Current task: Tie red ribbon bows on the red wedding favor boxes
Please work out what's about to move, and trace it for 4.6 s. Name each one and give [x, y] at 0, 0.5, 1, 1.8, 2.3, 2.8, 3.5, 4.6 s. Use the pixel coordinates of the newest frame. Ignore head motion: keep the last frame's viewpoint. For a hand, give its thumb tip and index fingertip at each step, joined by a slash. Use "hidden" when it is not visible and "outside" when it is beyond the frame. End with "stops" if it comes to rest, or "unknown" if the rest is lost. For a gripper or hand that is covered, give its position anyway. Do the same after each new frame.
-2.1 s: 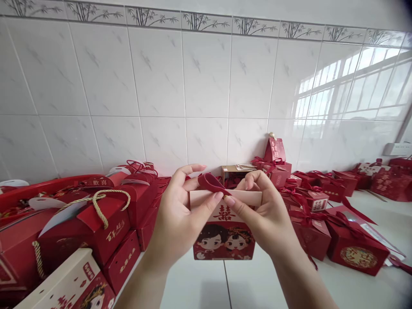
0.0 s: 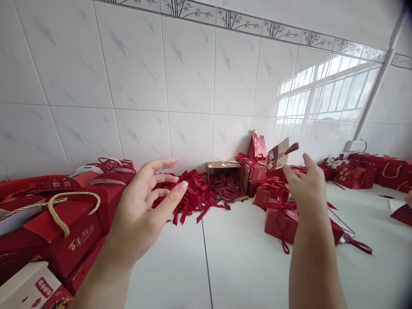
cartoon couple favor box: [37, 295] [37, 295] hidden [217, 229] [210, 228] [146, 209] [142, 207] [152, 203]
right hand: [284, 163]/[302, 151] [241, 186]/[240, 168] [253, 185]/[251, 164] [227, 179]/[232, 178] [221, 180]/[229, 183] [210, 185]/[207, 189] [223, 198]/[217, 192] [218, 195]/[217, 190]

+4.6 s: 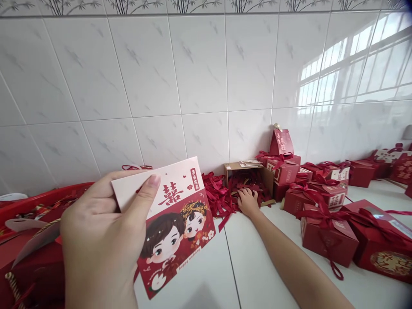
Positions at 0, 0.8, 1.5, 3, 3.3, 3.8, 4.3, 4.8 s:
cartoon couple favor box: [171, 223] [174, 219] [169, 237] hidden outside [238, 238] [263, 255] [252, 220]
short dark red handle strap: hidden hidden hidden [307, 272] [276, 204] [260, 233] [269, 225] [253, 215]
left hand: [159, 176]/[150, 174] [165, 176]/[159, 176] [159, 188]/[153, 188] outside [257, 234]/[258, 235] [231, 192]/[223, 191] [243, 214]/[251, 210] [268, 227]/[249, 219]
right hand: [240, 197]/[238, 192] [243, 191]/[246, 186] [242, 177]/[243, 178] unknown

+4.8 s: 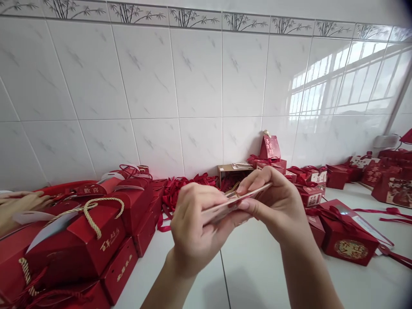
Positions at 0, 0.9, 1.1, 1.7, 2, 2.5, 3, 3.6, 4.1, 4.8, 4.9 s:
cartoon couple favor box: [233, 206] [238, 201] [235, 221] [237, 232] [235, 233] [237, 232] [234, 231] [239, 238] [224, 227] [221, 232] [207, 242]
short dark red handle strap: [234, 203] [224, 190] [193, 200] [220, 282] [217, 262] [211, 246] [238, 272] [264, 307] [234, 247] [218, 204] [210, 186]
left hand: [245, 212]/[230, 204] [209, 201]/[199, 211] [177, 191]/[172, 186] [209, 227]/[220, 218] [225, 233]/[237, 223] [231, 227]/[241, 217] [236, 266]/[241, 217] [250, 273]/[276, 288] [223, 235]/[218, 212] [218, 210]/[204, 185] [212, 197]/[193, 171]
right hand: [239, 202]/[256, 196] [243, 186]/[260, 183] [236, 211]/[251, 200] [251, 248]/[267, 242] [247, 246]/[260, 241] [240, 236]/[253, 234] [253, 244]/[271, 241] [282, 272]/[304, 278] [247, 237]/[268, 229] [230, 216]/[244, 204] [225, 210]/[224, 193]

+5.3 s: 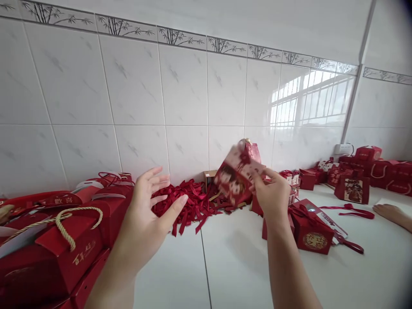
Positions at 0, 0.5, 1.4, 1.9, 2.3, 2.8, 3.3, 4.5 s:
red box with gold rope handle: [61, 249] [61, 249] [55, 259] [53, 261] [124, 257] [196, 253] [198, 260] [198, 257]
long red satin ribbon: hidden hidden hidden [186, 232] [200, 223] [282, 218] [251, 244] [225, 277]
left hand: [185, 195]/[163, 169] [173, 196]/[158, 182] unknown
right hand: [247, 172]/[249, 172] [220, 184]/[217, 177] [184, 243]/[183, 235] [189, 241]/[186, 246] [208, 195]/[207, 199] [303, 170]/[316, 162] [252, 181]/[248, 176] [227, 231]/[216, 232]

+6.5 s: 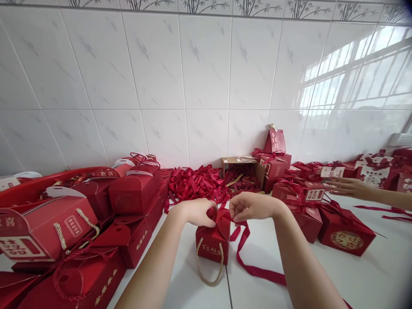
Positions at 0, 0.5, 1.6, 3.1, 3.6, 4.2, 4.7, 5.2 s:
long red satin ribbon: [240, 250] [240, 249] [236, 239] [238, 237] [236, 233] [248, 237] stops
left hand: [214, 228]/[216, 214] [218, 221]/[220, 216] [216, 194]/[216, 200] [163, 173]/[156, 175] [187, 185]/[185, 183] [197, 246]/[201, 241] [196, 286]/[197, 265] unknown
right hand: [236, 222]/[234, 221] [234, 226]/[232, 223] [219, 206]/[223, 209] [213, 214]/[216, 214] [224, 192]/[227, 198] [253, 276]/[247, 255] [258, 271]/[254, 248] [258, 268]/[259, 240]

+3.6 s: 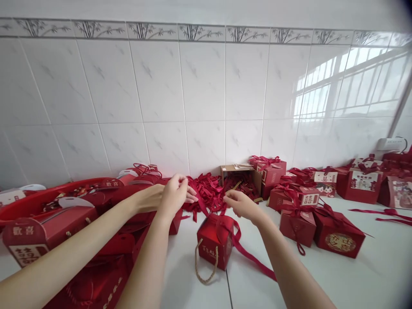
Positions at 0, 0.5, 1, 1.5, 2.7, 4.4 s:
long red satin ribbon: [236, 238] [249, 242] [249, 242] [249, 242] [249, 242] [239, 231]
left hand: [190, 192]/[188, 191] [200, 252]/[204, 247] [200, 292]/[200, 271] unknown
right hand: [224, 199]/[227, 204] [254, 280]/[249, 260] [259, 275]/[255, 253] [260, 271]/[259, 245] [261, 269]/[266, 247] unknown

